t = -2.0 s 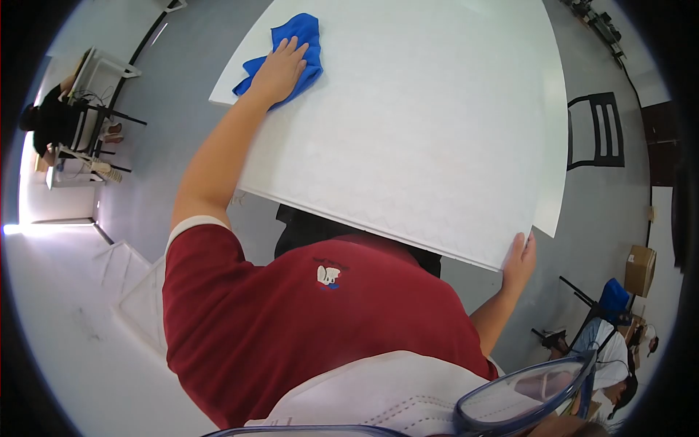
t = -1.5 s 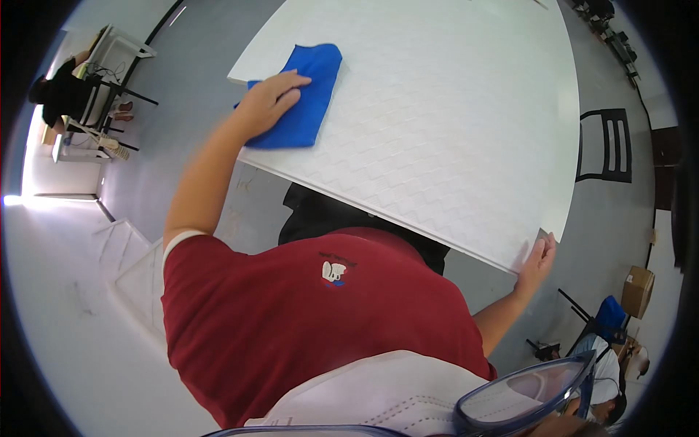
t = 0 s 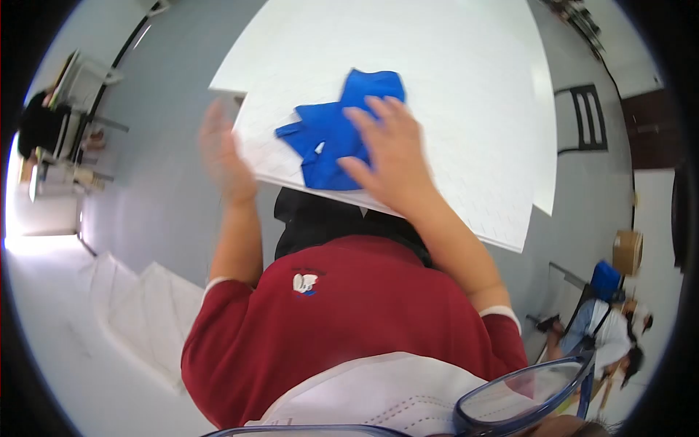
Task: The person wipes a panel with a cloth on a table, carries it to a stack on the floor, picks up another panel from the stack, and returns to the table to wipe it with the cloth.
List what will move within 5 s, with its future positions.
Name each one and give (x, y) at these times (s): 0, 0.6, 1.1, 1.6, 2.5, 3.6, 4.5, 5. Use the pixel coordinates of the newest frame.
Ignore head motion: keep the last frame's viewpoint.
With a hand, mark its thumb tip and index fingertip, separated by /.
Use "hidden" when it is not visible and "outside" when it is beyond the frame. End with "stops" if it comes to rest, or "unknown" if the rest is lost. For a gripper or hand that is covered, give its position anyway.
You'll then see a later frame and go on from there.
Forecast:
blue cleaning cloth: (344, 131) (402, 133) (447, 159) (517, 195) (523, 147) (506, 104) (491, 98) (447, 84)
left hand: (229, 133)/(212, 111) (294, 179)/(325, 173) (331, 176)/(343, 177) (327, 179)/(338, 179) (330, 182)/(338, 173) (333, 183)/(338, 176) (335, 184)/(340, 177) (333, 188)/(334, 174)
right hand: (347, 160)/(353, 111) (372, 156)/(376, 125) (402, 176)/(412, 142) (487, 197)/(518, 172) (517, 157)/(530, 137) (508, 99)/(525, 84) (488, 94)/(495, 83) (428, 90)/(443, 65)

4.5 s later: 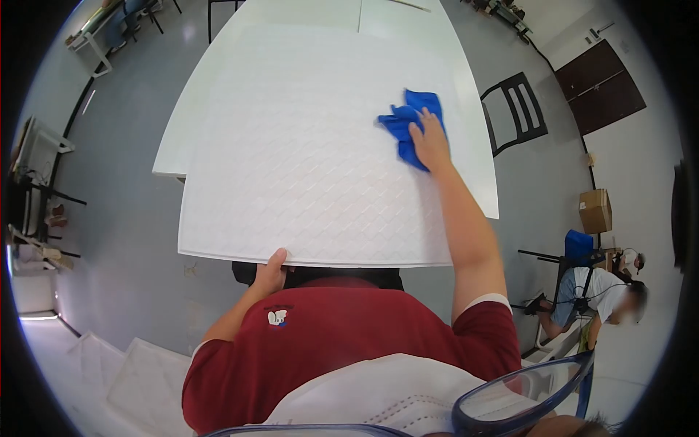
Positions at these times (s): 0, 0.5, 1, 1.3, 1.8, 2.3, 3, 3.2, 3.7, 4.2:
blue cleaning cloth: (415, 128) (368, 128) (357, 132) (306, 161) (308, 158) (271, 184) (279, 176) (277, 173) (261, 154) (236, 126)
left hand: (281, 249)/(284, 241) (280, 252)/(280, 237) (281, 248)/(285, 241) (280, 248)/(284, 240) (280, 249)/(287, 238) (300, 269)/(317, 270) (305, 225)/(307, 178) (300, 220)/(304, 177) (263, 169)/(273, 154) (268, 131)/(258, 104)
right hand: (411, 125)/(417, 111) (350, 139)/(361, 110) (349, 137)/(350, 114) (296, 181)/(301, 134) (296, 179)/(292, 150) (268, 184)/(269, 151) (473, 175)/(479, 161) (481, 177)/(483, 167) stops

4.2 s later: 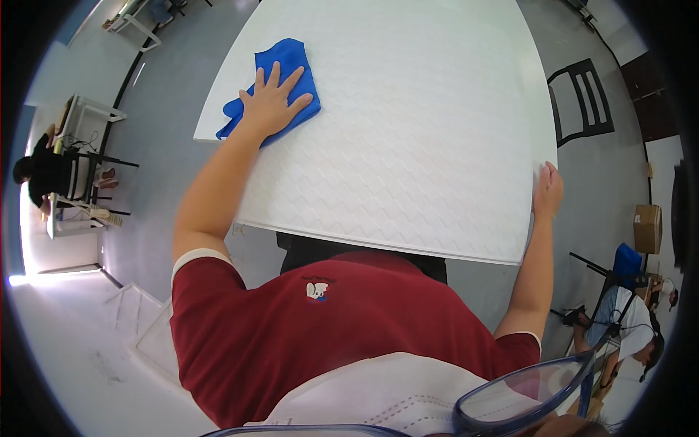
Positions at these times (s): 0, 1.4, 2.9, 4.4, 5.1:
blue cleaning cloth: (275, 93) (246, 142) (305, 173) (417, 197) (417, 186)
left hand: (308, 98)/(299, 71) (260, 153)/(258, 126) (317, 193)/(319, 185) (410, 202)/(423, 180) (297, 224)/(309, 179)
right hand: (546, 168)/(547, 163) (544, 167)/(546, 162) (545, 169)/(547, 165) (440, 200)/(450, 170) (402, 216)/(408, 192)

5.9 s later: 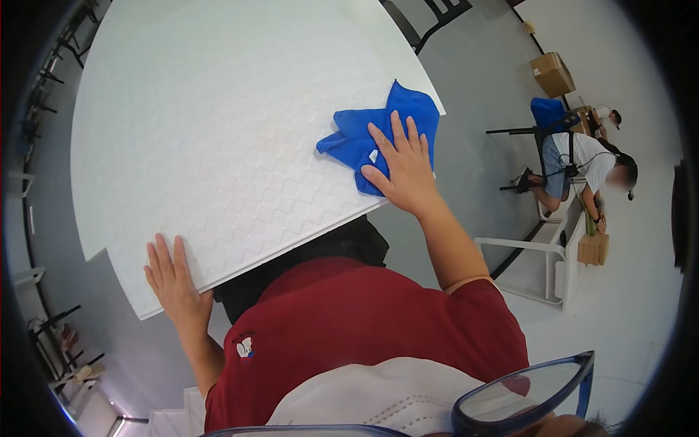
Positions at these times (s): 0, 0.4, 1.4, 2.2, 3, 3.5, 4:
blue cleaning cloth: (384, 139) (386, 130) (341, 111) (336, 75) (331, 59) (325, 90) (410, 60)
right hand: (366, 168)/(374, 128) (382, 154)/(385, 126) (333, 146)/(332, 100) (329, 86)/(342, 38) (316, 61)/(327, 33) (304, 123)/(295, 89) (426, 49)/(429, 28)

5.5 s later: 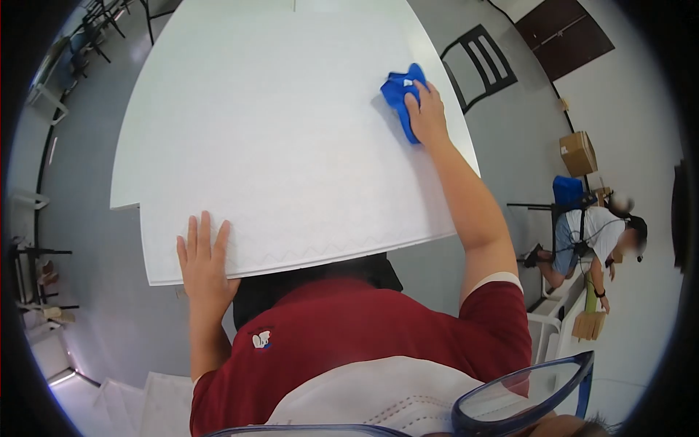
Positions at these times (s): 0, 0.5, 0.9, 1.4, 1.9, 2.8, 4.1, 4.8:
blue cleaning cloth: (406, 98) (391, 90) (358, 92) (287, 115) (261, 141) (186, 122) (321, 98) (368, 84)
left hand: (229, 265)/(223, 223) (229, 262)/(224, 223) (229, 266)/(225, 225) (224, 270)/(227, 224) (240, 280)/(227, 227) (210, 133)/(200, 102) (339, 117)/(343, 93) (387, 97)/(392, 81)
right hand: (404, 97)/(415, 80) (383, 92)/(392, 75) (360, 94)/(364, 76) (284, 127)/(283, 98) (252, 137)/(280, 95) (469, 131)/(471, 125) (463, 134)/(470, 128) (462, 135)/(467, 130)

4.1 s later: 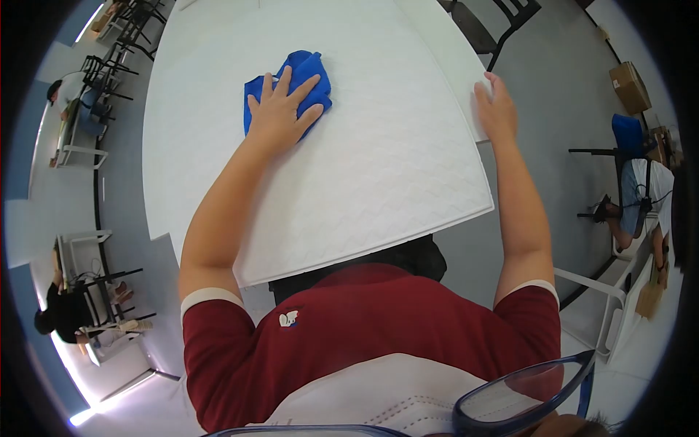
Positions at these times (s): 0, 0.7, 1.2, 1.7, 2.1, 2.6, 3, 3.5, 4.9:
blue cleaning cloth: (288, 95) (341, 58) (348, 55) (408, 69) (403, 119) (406, 106) (441, 167) (308, 206) (426, 162)
left hand: (315, 107)/(313, 80) (368, 65)/(371, 45) (375, 57)/(376, 43) (427, 85)/(434, 69) (380, 136)/(380, 84) (206, 298)/(202, 243) (286, 290)/(290, 286) (287, 272)/(289, 264) (285, 270)/(288, 265)
right hand: (479, 85)/(488, 75) (478, 86)/(485, 78) (484, 87)/(488, 77) (485, 88)/(484, 77) (409, 107)/(412, 71) (402, 122)/(401, 98) (436, 184)/(429, 156) (325, 220)/(289, 197) (412, 184)/(410, 156)

